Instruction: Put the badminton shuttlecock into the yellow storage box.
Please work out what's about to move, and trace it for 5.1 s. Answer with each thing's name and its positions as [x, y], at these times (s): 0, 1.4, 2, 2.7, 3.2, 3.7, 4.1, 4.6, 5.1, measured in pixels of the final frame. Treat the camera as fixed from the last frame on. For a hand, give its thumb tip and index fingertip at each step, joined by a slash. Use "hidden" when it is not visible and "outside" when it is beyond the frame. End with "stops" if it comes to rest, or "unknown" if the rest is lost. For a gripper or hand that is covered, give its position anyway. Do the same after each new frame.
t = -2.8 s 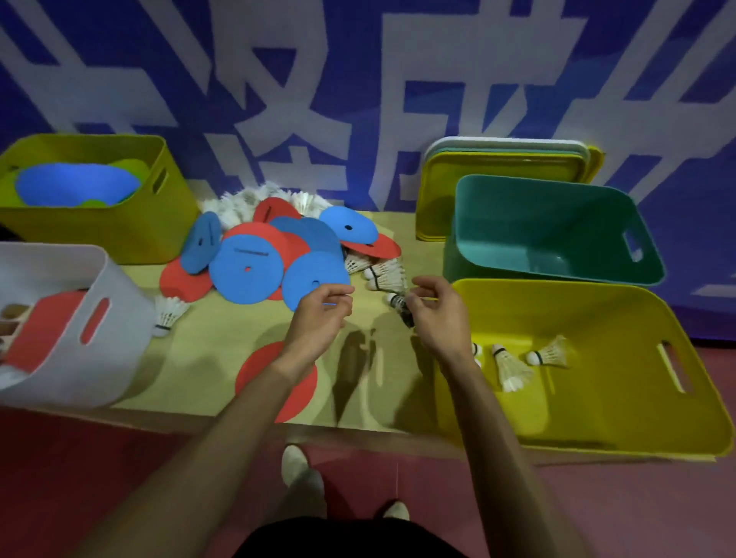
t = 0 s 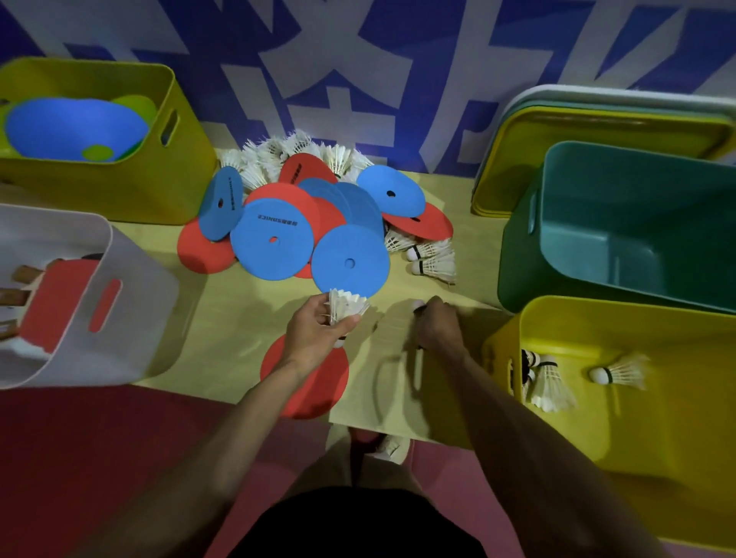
white shuttlecock: [345, 308] [594, 429] stops
black shuttlecock: [421, 311] [636, 413] stops
white shuttlecock: [429, 250] [429, 250] [429, 250] [429, 250] [410, 261] [409, 294] [413, 256] [487, 259] [586, 355]
white shuttlecock: [435, 268] [435, 268] [435, 268] [435, 268] [431, 294] [433, 301] [444, 270] [572, 294] [650, 414]
left hand: [357, 317]/[340, 299] [623, 401]/[615, 332] [462, 295]/[483, 285] [394, 258]/[395, 233] [405, 264]/[408, 242] [392, 291]/[399, 273] [417, 274]/[401, 254] [528, 281]/[511, 250] [657, 433]/[629, 350]
right hand: [421, 313]/[425, 314] [684, 407]/[681, 383] [543, 294]/[542, 268] [439, 280]/[437, 254] [436, 286]/[447, 278] [428, 276]/[447, 285] [441, 260]/[448, 262] [584, 279]/[570, 281] [691, 397]/[684, 396]

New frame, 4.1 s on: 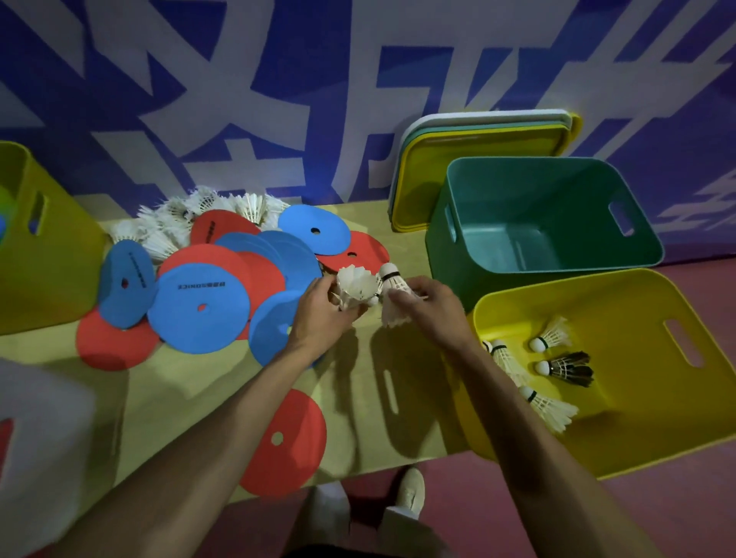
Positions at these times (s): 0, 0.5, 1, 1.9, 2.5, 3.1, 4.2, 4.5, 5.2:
white shuttlecock: [355, 285] [426, 273] [523, 330] [552, 351] [552, 351] [552, 351] [552, 351] [552, 351] hidden
white shuttlecock: [394, 293] [508, 288] [586, 365] hidden hidden hidden hidden hidden hidden
white shuttlecock: [375, 283] [375, 283] [375, 283] [375, 283] [378, 281] [396, 264] [359, 218] [357, 211] [454, 266]
white shuttlecock: hidden hidden hidden hidden [267, 212] [269, 213] [273, 210] [262, 197] [385, 273]
left hand: [370, 305]/[348, 288] [478, 290]/[455, 266] [603, 383]/[562, 321] [344, 283]/[356, 271] [280, 244]/[292, 236] [268, 210]/[277, 209] [256, 213]/[265, 203] [245, 196]/[252, 182] [363, 271]/[361, 260]
right hand: [392, 287]/[397, 286] [518, 275]/[505, 279] [611, 344]/[604, 343] [400, 263]/[408, 244] [367, 280]/[388, 273] [376, 257]/[398, 275] [349, 226]/[365, 207] [346, 220]/[371, 192] [449, 272]/[465, 246]

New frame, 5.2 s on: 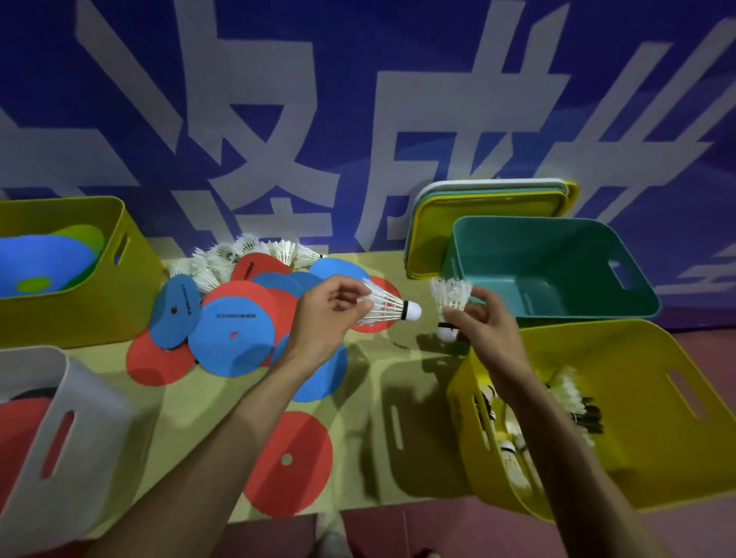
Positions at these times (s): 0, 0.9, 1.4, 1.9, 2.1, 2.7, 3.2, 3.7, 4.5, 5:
white shuttlecock: [450, 305] [628, 434] hidden hidden hidden hidden hidden hidden hidden hidden
white shuttlecock: [388, 306] [572, 437] hidden hidden hidden hidden hidden hidden hidden hidden
white shuttlecock: hidden hidden hidden hidden hidden [204, 272] [212, 273] [216, 250] [301, 289] [478, 305]
white shuttlecock: hidden hidden hidden hidden hidden [283, 240] [275, 247] [287, 239] [371, 284] [526, 310]
left hand: [370, 304]/[368, 294] [560, 419]/[574, 416] [430, 366]/[442, 358] [242, 318]/[248, 309] [211, 306]/[216, 299] [199, 272]/[207, 268] [210, 274]/[212, 262] [205, 245]/[207, 230] [283, 284]/[285, 260] [451, 297]/[462, 272]
right hand: [444, 310]/[460, 289] [626, 400]/[624, 376] [499, 349]/[496, 331] [334, 312]/[330, 303] [313, 289]/[307, 283] [281, 240]/[273, 238] [273, 252]/[270, 254] [298, 233]/[301, 239] [378, 263]/[376, 266] [533, 287]/[528, 291]

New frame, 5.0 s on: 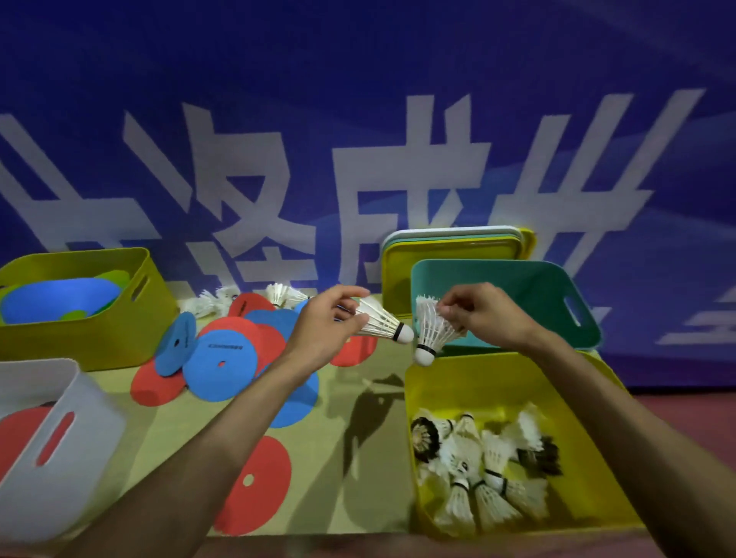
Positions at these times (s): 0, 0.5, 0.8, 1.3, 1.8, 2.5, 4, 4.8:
white shuttlecock: [383, 322] [485, 415] [482, 452] hidden hidden hidden hidden hidden
white shuttlecock: [432, 329] [540, 428] [517, 468] stops
white shuttlecock: [230, 295] [230, 295] [230, 295] [230, 295] [230, 295] [230, 294] [277, 269] [468, 401]
white shuttlecock: [296, 297] [296, 297] [296, 297] [296, 297] [296, 297] [291, 295] [312, 292] [528, 420]
left hand: [365, 317]/[370, 295] [471, 402]/[486, 383] [460, 400]/[474, 389] [301, 336]/[310, 327] [192, 310]/[192, 303] [210, 285]/[217, 278] [251, 257]/[259, 254] [458, 381]/[473, 381]
right hand: [440, 310]/[437, 314] [534, 394]/[532, 398] [518, 396]/[515, 400] [361, 328]/[354, 328] [261, 303]/[255, 303] [287, 294]/[285, 289] [322, 282]/[328, 284] [519, 387]/[523, 392]

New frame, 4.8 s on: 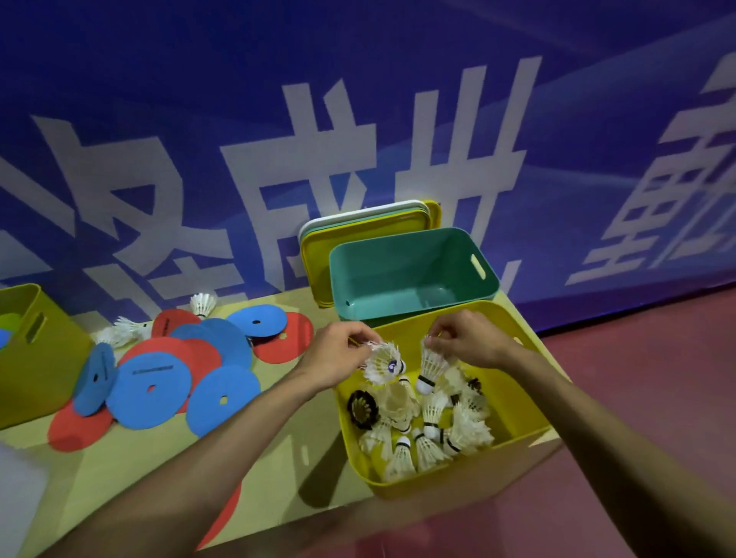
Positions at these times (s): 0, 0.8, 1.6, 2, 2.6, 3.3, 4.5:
white shuttlecock: [384, 364] [372, 390] hidden hidden hidden hidden hidden
white shuttlecock: [432, 367] [422, 398] hidden hidden hidden hidden hidden
white shuttlecock: hidden hidden [147, 332] [147, 332] [153, 328] [113, 310] [356, 344]
white shuttlecock: [202, 305] [202, 305] [202, 305] [202, 305] [200, 304] [188, 284] [404, 346]
left hand: [369, 347]/[382, 344] [275, 344]/[287, 341] [69, 360]/[68, 347] [94, 337]/[102, 328] [141, 314]/[144, 318] [90, 311]/[100, 301] [338, 337]/[347, 330]
right hand: [424, 341]/[429, 345] [327, 335]/[326, 339] [158, 322]/[164, 321] [178, 295]/[183, 293] [193, 310]/[205, 307] [181, 292]/[190, 286] [417, 340]/[418, 345]

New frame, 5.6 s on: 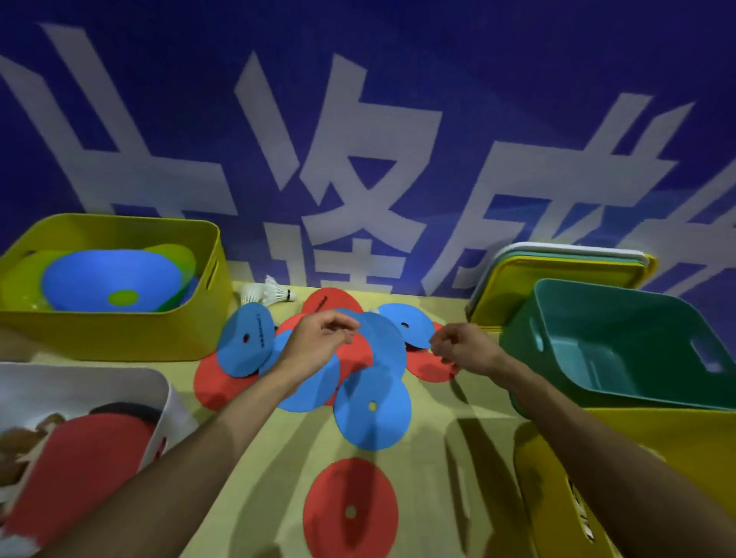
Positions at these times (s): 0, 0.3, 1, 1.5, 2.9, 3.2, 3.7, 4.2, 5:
white shuttlecock: hidden hidden hidden [377, 313] [381, 293] [381, 277] [449, 296] [662, 416] outside
white shuttlecock: hidden hidden [398, 330] [387, 336] [414, 326] [430, 319] [500, 329] [705, 431] [706, 487]
left hand: [348, 333]/[359, 328] [340, 327]/[349, 324] [373, 303]/[379, 306] [360, 326]/[368, 325] [372, 293]/[373, 286] [365, 285]/[365, 273] [424, 304]/[424, 302] [622, 425]/[620, 404] [639, 450]/[654, 448]
right hand: [438, 347]/[432, 349] [426, 348]/[423, 357] [417, 335]/[410, 333] [395, 322]/[404, 347] [408, 323]/[412, 332] [428, 319]/[433, 328] [497, 324]/[492, 326] [700, 418]/[687, 418] [699, 423]/[686, 422]

